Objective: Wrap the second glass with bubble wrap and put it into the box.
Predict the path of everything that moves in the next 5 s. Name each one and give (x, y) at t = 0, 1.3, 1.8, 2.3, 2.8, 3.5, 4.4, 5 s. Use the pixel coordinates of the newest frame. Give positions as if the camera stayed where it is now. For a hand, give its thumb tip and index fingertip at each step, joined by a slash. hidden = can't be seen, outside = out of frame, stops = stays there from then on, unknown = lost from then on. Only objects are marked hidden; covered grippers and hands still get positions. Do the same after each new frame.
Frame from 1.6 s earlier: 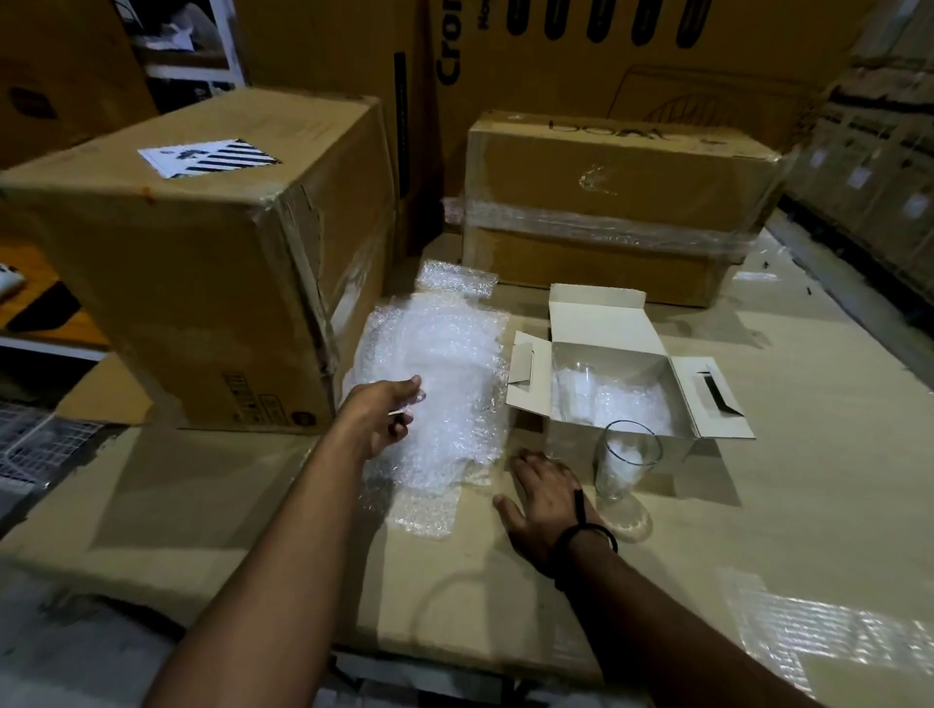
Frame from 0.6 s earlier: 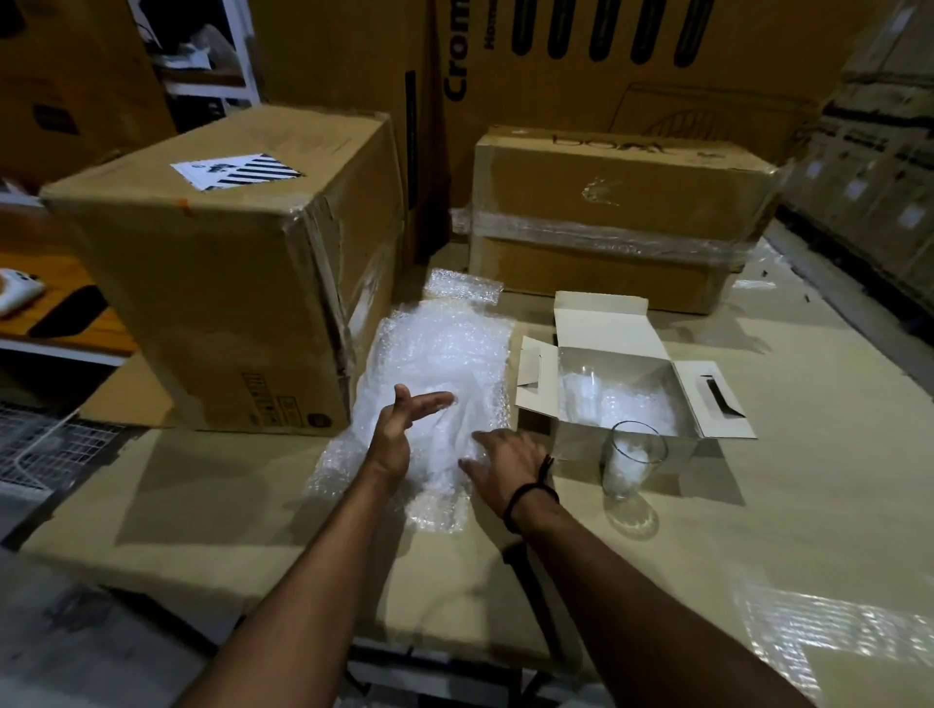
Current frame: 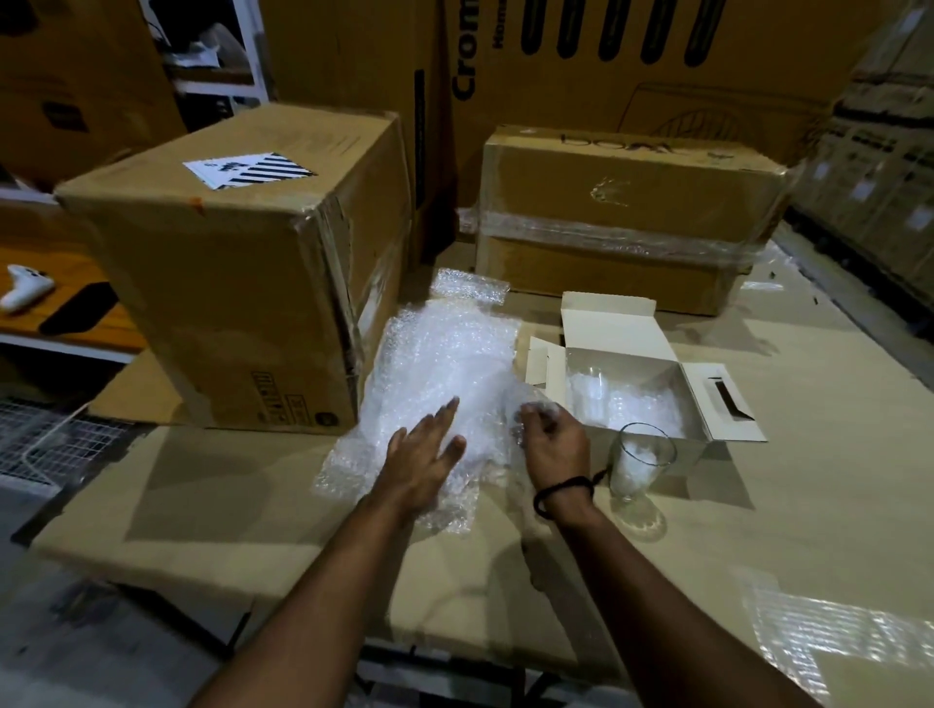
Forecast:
small bubble wrap sheet: (493, 413) (797, 502) (816, 525) (837, 561) (775, 568) (776, 559) (734, 546) (702, 412)
left hand: (465, 433)/(460, 395) (756, 535)/(738, 502) (799, 558)/(746, 536) (816, 581)/(796, 530) (737, 556)/(728, 544) (761, 572)/(753, 560) (731, 547)/(729, 534) (659, 505)/(618, 467)
right hand: (526, 404)/(520, 418) (883, 503)/(882, 509) (898, 563)/(887, 513) outside/(903, 490) (767, 531)/(749, 486) (812, 574)/(847, 590) (758, 541)/(759, 518) (743, 462)/(742, 429)

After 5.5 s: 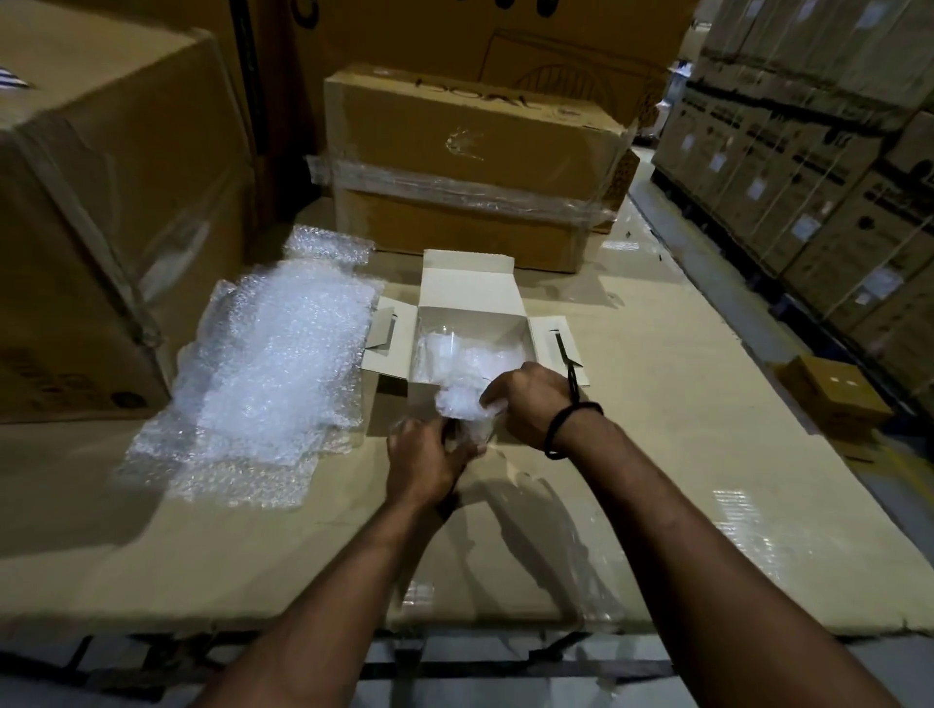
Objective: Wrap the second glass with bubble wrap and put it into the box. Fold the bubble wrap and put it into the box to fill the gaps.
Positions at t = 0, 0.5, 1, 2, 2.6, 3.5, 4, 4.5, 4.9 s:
clear drinking glass: (470, 425) (479, 417) (479, 412) (502, 344) (500, 368) stops
small bubble wrap sheet: (466, 391) (477, 399) (477, 404) (508, 339) hidden hidden hidden hidden hidden
bubble wrap sheet: (285, 365) (285, 365) (285, 365) (285, 365) (285, 365) (295, 359) (289, 362) (280, 448) (399, 420)
left hand: (488, 436)/(460, 425) (487, 436)/(461, 422) (485, 436)/(465, 412) (426, 424)/(413, 375) (426, 423)/(417, 374) (329, 395)/(323, 395) (264, 365)/(267, 358) (349, 493)/(362, 482) (416, 490)/(415, 468)
right hand: (511, 403)/(478, 398) (506, 393)/(461, 374) (511, 403)/(480, 390) (497, 366)/(514, 307) (493, 373)/(486, 366) (361, 447)/(369, 418) (362, 447)/(369, 417) (314, 350)/(347, 364) (424, 358)/(425, 353)

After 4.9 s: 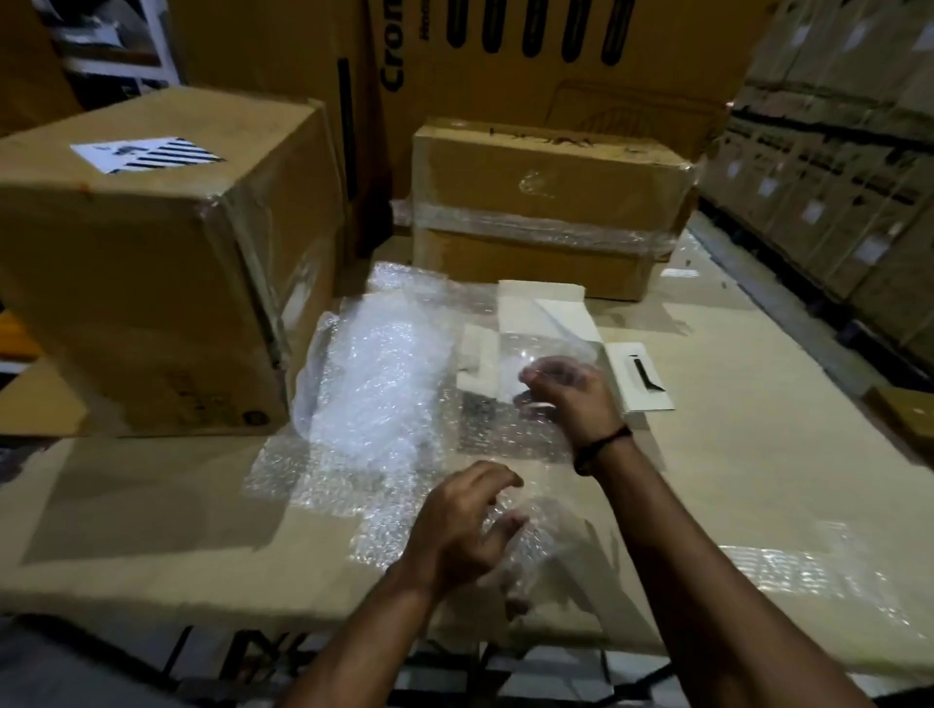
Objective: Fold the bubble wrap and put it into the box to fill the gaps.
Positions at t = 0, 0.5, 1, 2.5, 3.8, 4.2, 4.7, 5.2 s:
bubble wrap sheet: (504, 438) (684, 506) (700, 525) (663, 514) (633, 514) (632, 518) (619, 495) (606, 491)
left hand: (528, 503)/(522, 484) (676, 518)/(670, 471) (680, 488)/(653, 434) (612, 499)/(584, 457) (613, 513)/(587, 506) (601, 532)/(587, 473) (552, 487)/(562, 473) (574, 488)/(573, 469)
right hand: (526, 381)/(527, 376) (749, 452)/(762, 438) (752, 479)/(726, 460) (725, 486)/(731, 484) (673, 515)/(660, 479) (701, 538)/(673, 498) (688, 509)/(669, 488) (643, 505)/(624, 462)

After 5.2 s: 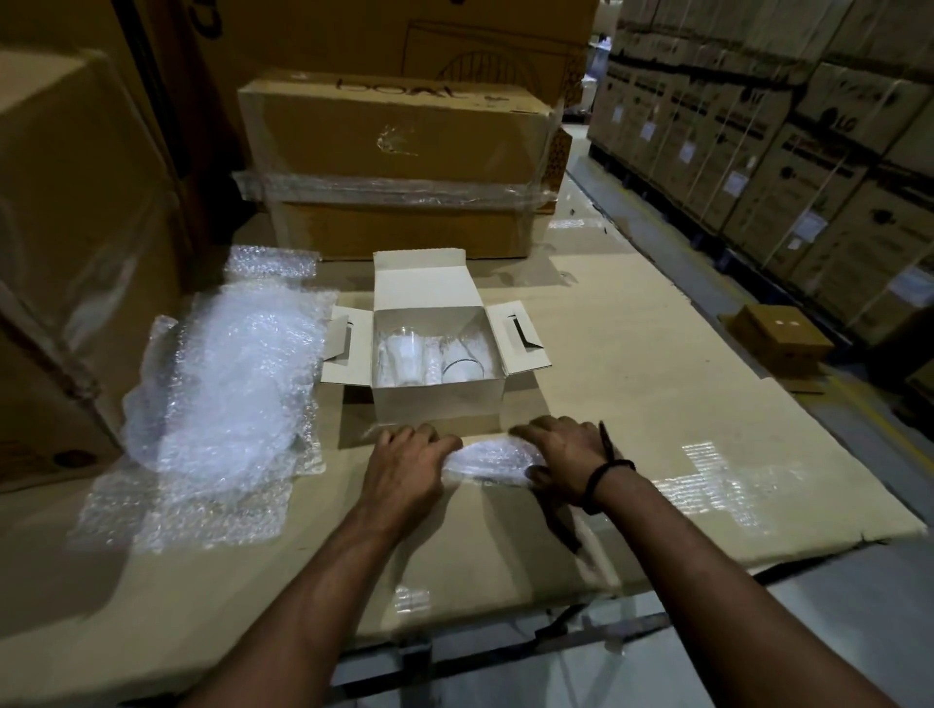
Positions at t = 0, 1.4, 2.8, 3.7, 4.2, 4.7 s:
bubble wrap sheet: (493, 460) (427, 318) (418, 326) stops
left hand: (460, 464)/(461, 443) (378, 318)/(402, 289) (390, 324)/(396, 326) (405, 321)/(415, 317) (386, 320)/(392, 320) (392, 338)/(393, 331)
right hand: (530, 466)/(511, 426) (461, 312)/(461, 304) (458, 330)/(422, 323) (456, 331)/(429, 331) (485, 328)/(487, 335) (460, 330)/(431, 334)

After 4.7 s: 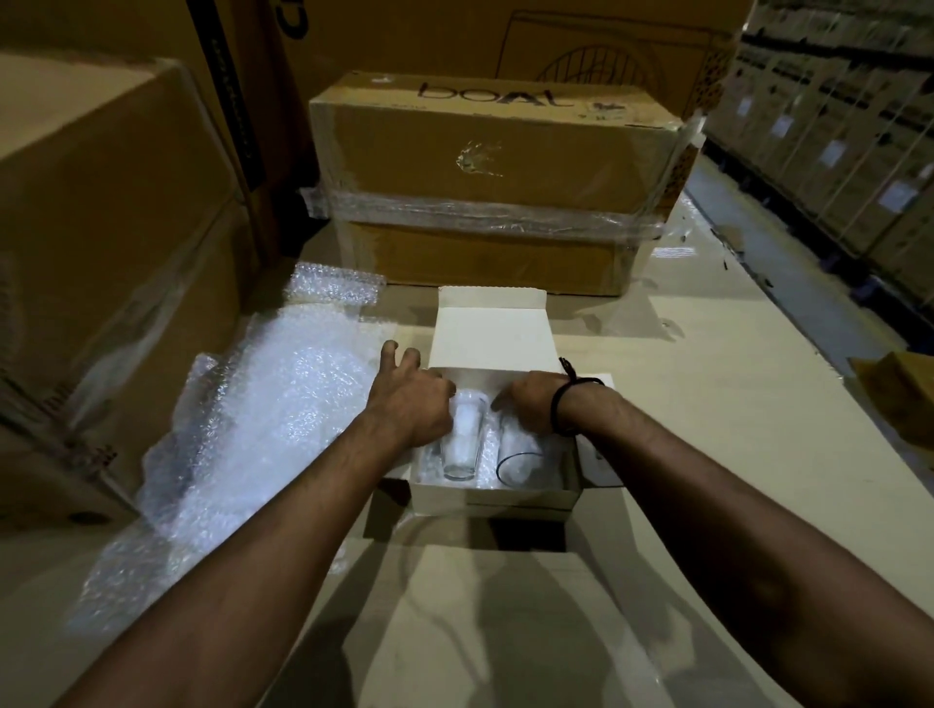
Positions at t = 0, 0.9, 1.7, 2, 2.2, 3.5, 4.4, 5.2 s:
bubble wrap sheet: (289, 409) (289, 409) (269, 442) (258, 465) (250, 494) (209, 546) (545, 647) (531, 644)
left hand: (444, 408)/(447, 394) (442, 423)/(431, 397) (286, 517)/(283, 475) (263, 465)/(255, 460) (283, 483)/(279, 464) (247, 590)/(261, 587) (554, 685)/(548, 592) (469, 592)/(469, 563)
right hand: (527, 408)/(492, 403) (577, 442)/(557, 417) (336, 573)/(355, 523) (327, 547)/(353, 506) (224, 572)/(295, 496) (300, 478)/(299, 491) (618, 578)/(605, 553) outside/(568, 691)

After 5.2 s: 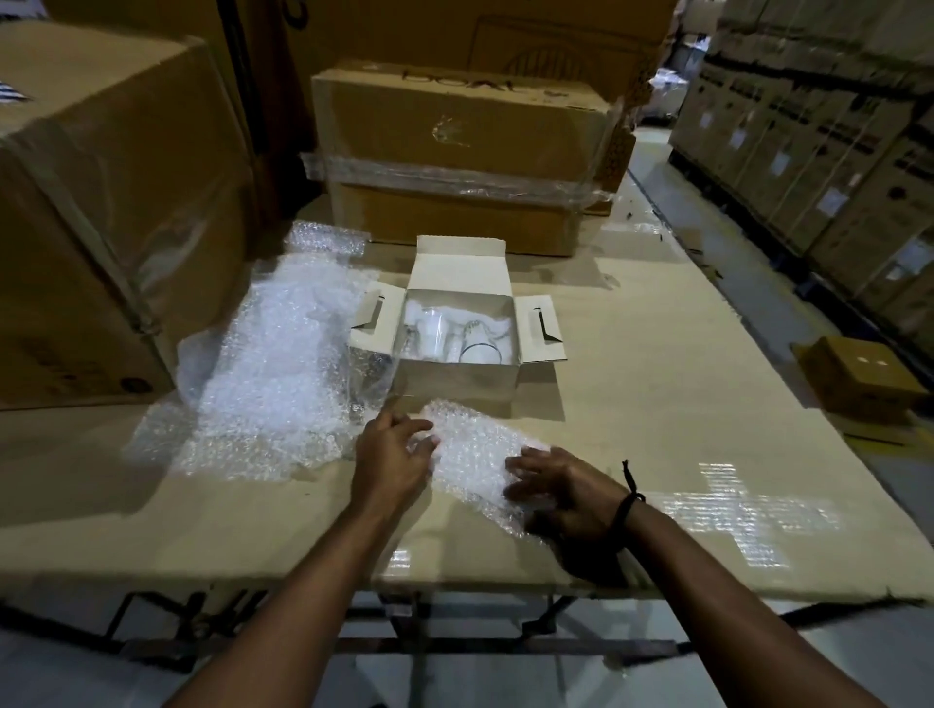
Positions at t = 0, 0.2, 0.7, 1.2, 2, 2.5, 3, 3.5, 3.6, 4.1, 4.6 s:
bubble wrap sheet: (479, 460) (481, 462) (493, 466) (490, 454) (488, 466) (476, 358) (459, 352) (468, 360) (471, 361) (455, 358) (428, 354)
left hand: (435, 434)/(435, 414) (419, 445)/(427, 415) (456, 456)/(456, 439) (438, 450)/(455, 416) (456, 474)/(451, 433) (409, 362)/(426, 339) (411, 342)/(413, 357) (432, 366)/(460, 364) (430, 366)/(459, 363) (407, 358)/(424, 352) (391, 358)/(419, 343)
right hand: (516, 518)/(506, 501) (517, 477)/(508, 447) (523, 471)/(540, 417) (552, 444)/(544, 438) (542, 477)/(526, 437) (538, 367)/(533, 358) (511, 345)/(496, 349) (528, 355)/(496, 356) (525, 355)/(492, 356) (528, 343)/(486, 350) (484, 347)/(439, 357)

